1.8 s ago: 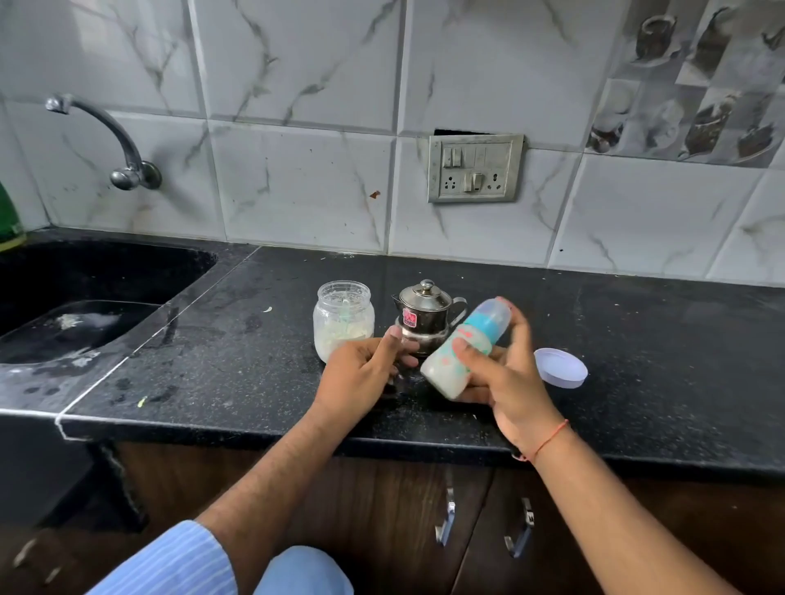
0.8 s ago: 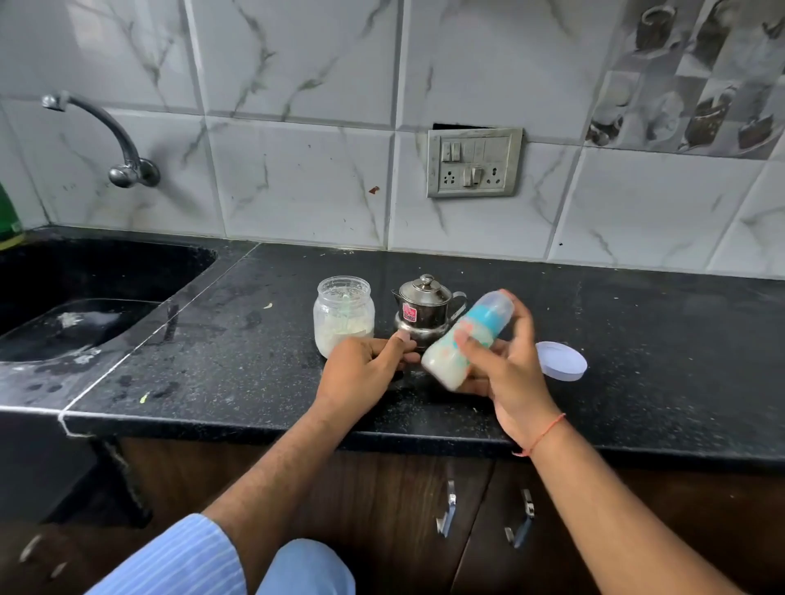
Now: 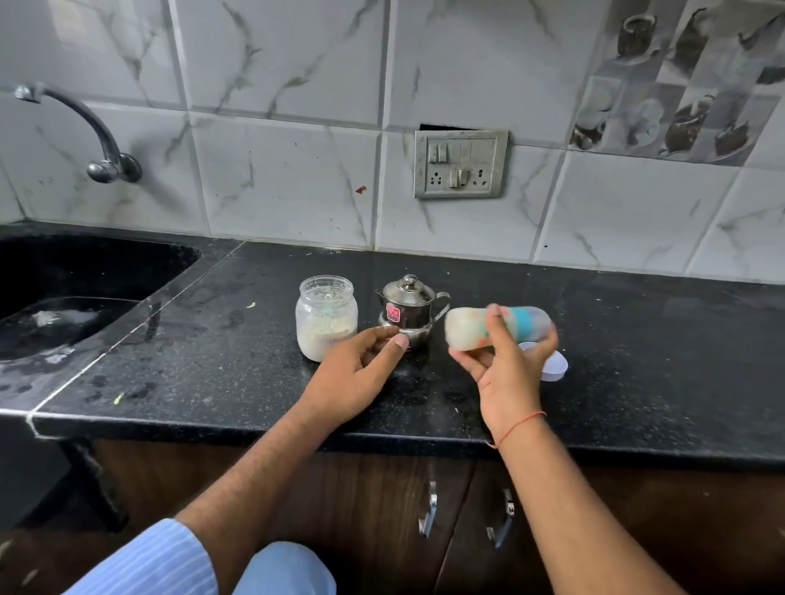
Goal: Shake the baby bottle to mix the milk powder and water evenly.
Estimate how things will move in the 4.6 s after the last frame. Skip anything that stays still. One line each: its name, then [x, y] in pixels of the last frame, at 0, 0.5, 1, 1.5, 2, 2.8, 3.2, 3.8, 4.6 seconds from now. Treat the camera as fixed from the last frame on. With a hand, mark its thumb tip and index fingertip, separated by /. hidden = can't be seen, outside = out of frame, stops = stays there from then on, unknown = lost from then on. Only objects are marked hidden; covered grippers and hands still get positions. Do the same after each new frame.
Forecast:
baby bottle with blue collar: [498, 326] [497, 327] [500, 327] [493, 327] [475, 329] [450, 339] [472, 335] [477, 324] [478, 329]
left hand: [405, 339]/[404, 336] [435, 404]/[410, 332] [436, 416]/[416, 334] [435, 411]/[417, 336] stops
right hand: [476, 316]/[512, 311] [477, 314]/[510, 310] [478, 316]/[512, 310] [469, 316]/[505, 307] [461, 315]/[495, 303] [449, 326]/[483, 301] [466, 316]/[499, 303] stops

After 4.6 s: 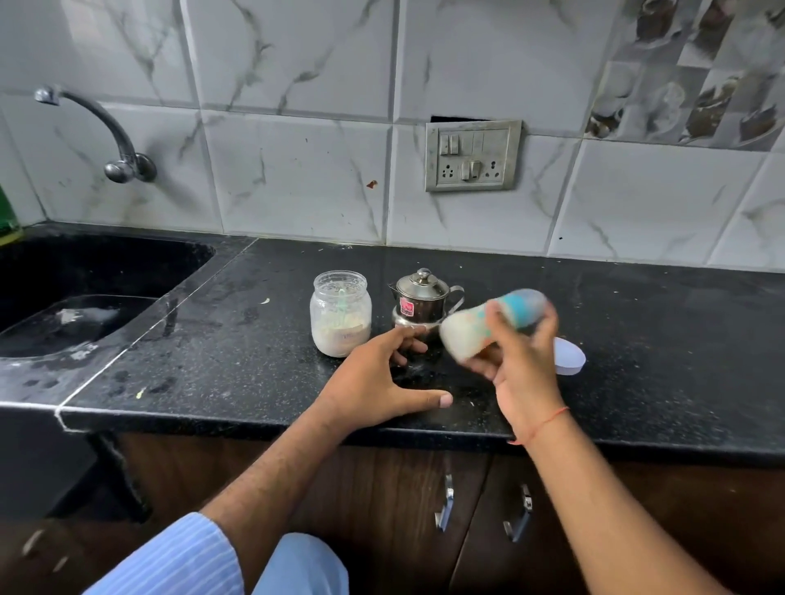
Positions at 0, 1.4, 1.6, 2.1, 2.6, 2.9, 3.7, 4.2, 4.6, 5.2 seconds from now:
baby bottle with blue collar: [493, 323] [501, 320] [511, 319] [505, 321] [489, 325] [454, 340] [479, 320] [501, 317] [460, 331] [473, 330]
right hand: [484, 306]/[517, 295] [490, 303]/[521, 299] [493, 303]/[523, 302] [491, 304]/[521, 300] [479, 307]/[510, 297] [454, 320]/[483, 296] [475, 308]/[507, 295] [486, 306]/[517, 297] [462, 314]/[493, 294] [471, 311]/[499, 296]

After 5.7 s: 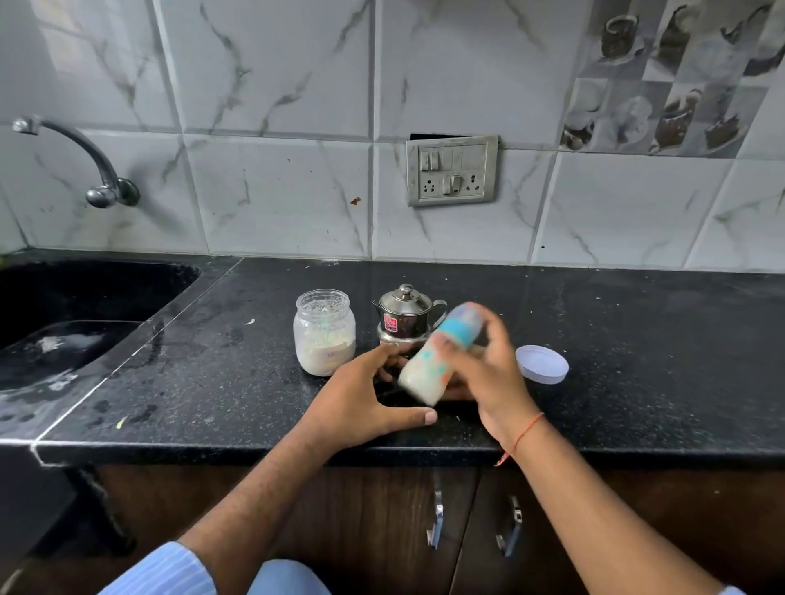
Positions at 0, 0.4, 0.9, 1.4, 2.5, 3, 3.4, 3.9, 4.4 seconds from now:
baby bottle with blue collar: [442, 353] [490, 332] [491, 332] [487, 332] [438, 348] [443, 347] [455, 346] [442, 354] [439, 355]
left hand: [435, 421]/[418, 349] [435, 420]/[417, 349] [435, 420]/[416, 347] [436, 419]/[418, 349] [435, 421]/[419, 352] [435, 421]/[418, 351] [435, 420]/[417, 350] [414, 366]/[405, 354] [428, 392]/[413, 353]
right hand: [442, 331]/[470, 308] [474, 317]/[503, 312] [477, 317]/[502, 313] [473, 318]/[501, 312] [440, 332]/[467, 310] [445, 329]/[473, 309] [456, 323]/[482, 309] [444, 332]/[469, 310] [443, 331]/[468, 311]

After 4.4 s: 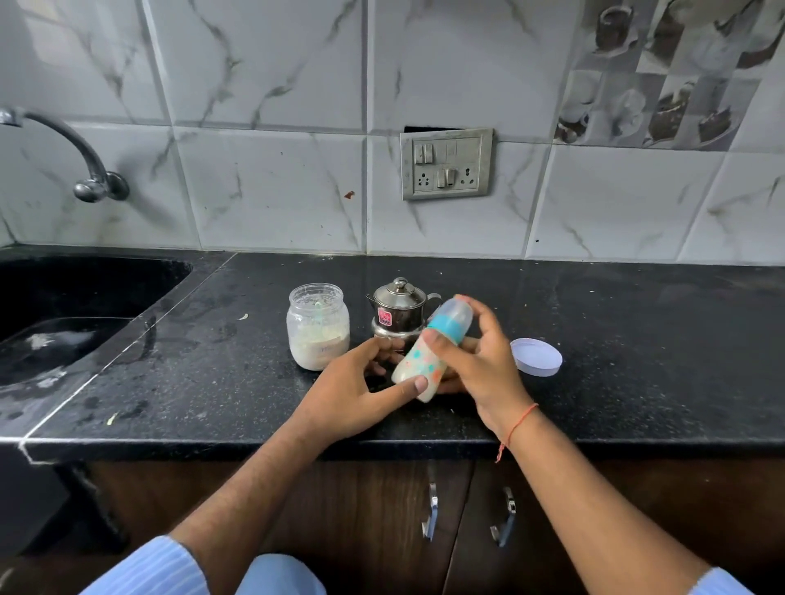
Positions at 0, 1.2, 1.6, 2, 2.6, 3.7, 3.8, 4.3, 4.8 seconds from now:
baby bottle with blue collar: [433, 348] [432, 340] [452, 322] [459, 330] [465, 324] [453, 334] [466, 322] [477, 321] [491, 320]
left hand: [422, 385]/[407, 346] [424, 389]/[404, 360] [422, 386]/[412, 353] [425, 391]/[409, 341] [426, 401]/[412, 344] stops
right hand: [437, 325]/[463, 304] [427, 319]/[456, 291] [436, 327]/[492, 281] [446, 323]/[487, 293] [442, 324]/[493, 298] [440, 326]/[482, 293] [448, 321]/[495, 293] [453, 321]/[499, 296] [463, 317]/[510, 301]

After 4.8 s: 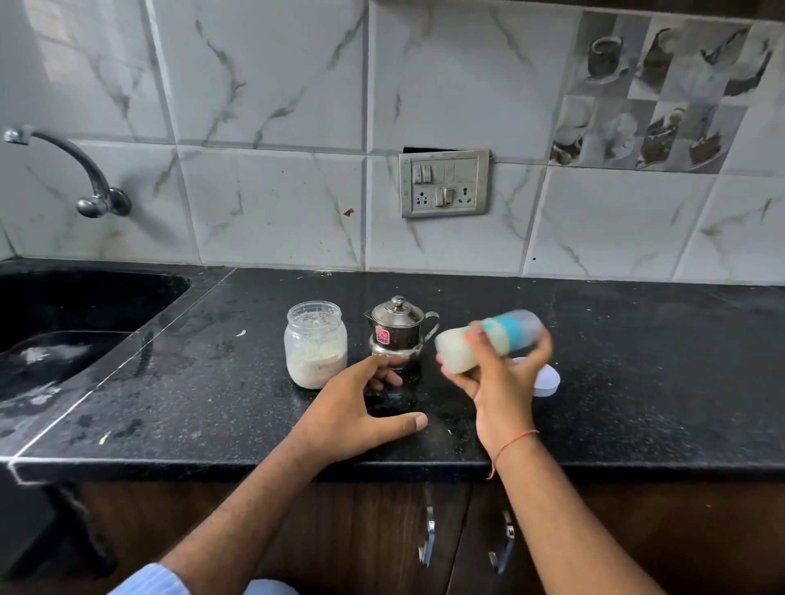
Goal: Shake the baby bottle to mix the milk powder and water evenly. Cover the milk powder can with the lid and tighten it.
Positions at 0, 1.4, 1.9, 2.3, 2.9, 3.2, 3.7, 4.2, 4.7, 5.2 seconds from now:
baby bottle with blue collar: [488, 340] [468, 347] [494, 344] [451, 358] [444, 360] [453, 350] [452, 326] [459, 327] stops
clear milk powder jar: [316, 345] [316, 345] [316, 345] [316, 345] [316, 345] [316, 345] [316, 345] [316, 345] [316, 345] [355, 368]
pale lavender jar lid: [543, 379] [543, 379] [543, 379] [543, 379] [543, 379] [543, 379] [543, 379] [543, 379] [531, 380] [488, 402]
left hand: [423, 422]/[407, 362] [423, 424]/[405, 363] [421, 414]/[406, 364] [400, 377]/[396, 390] [396, 364]/[405, 382] [389, 371]/[405, 375] [381, 369]/[399, 376] [386, 368]/[400, 380] [350, 351]/[255, 314] [389, 389]/[351, 357]
right hand: [460, 336]/[507, 320] [452, 343]/[498, 319] [463, 337]/[508, 325] [435, 357]/[478, 317] [432, 376]/[458, 340] [454, 371]/[469, 333] [458, 350]/[470, 316] [469, 360]/[501, 310] [511, 385]/[549, 345] [470, 415]/[491, 342]

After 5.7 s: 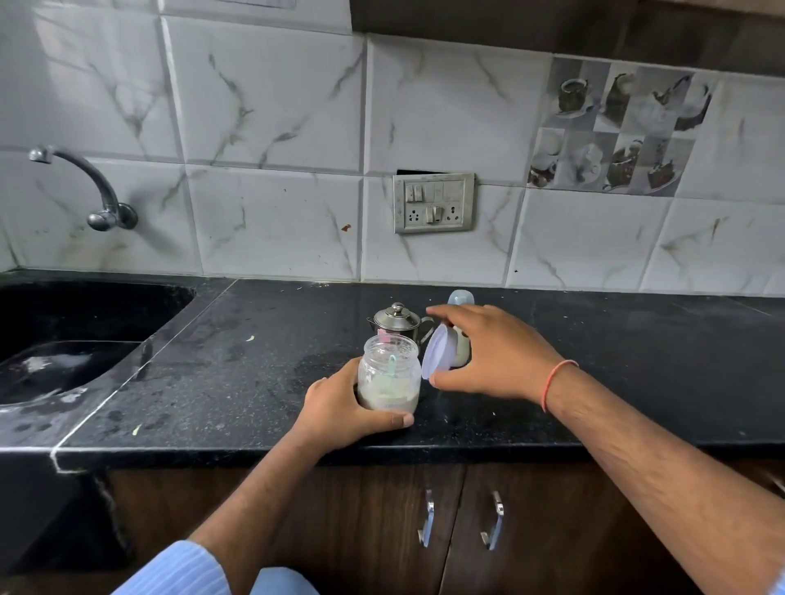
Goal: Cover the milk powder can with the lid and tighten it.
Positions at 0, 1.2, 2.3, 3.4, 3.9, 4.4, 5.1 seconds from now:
clear milk powder jar: [389, 377] [390, 382] [389, 382] [387, 381] [384, 379] [337, 346] [338, 345]
pale lavender jar lid: [438, 351] [369, 344] [374, 342] [378, 349] [371, 347] [333, 316] [335, 315]
left hand: [412, 419]/[385, 367] [411, 422]/[383, 372] [410, 419]/[382, 368] [409, 421]/[380, 375] [406, 420]/[376, 372] [352, 380]/[312, 343] [352, 375]/[315, 339]
right hand: [434, 376]/[426, 304] [379, 369]/[372, 336] [363, 356]/[358, 352] [366, 369]/[372, 341] [356, 356]/[371, 334] [397, 332]/[390, 294] [386, 348]/[380, 314]

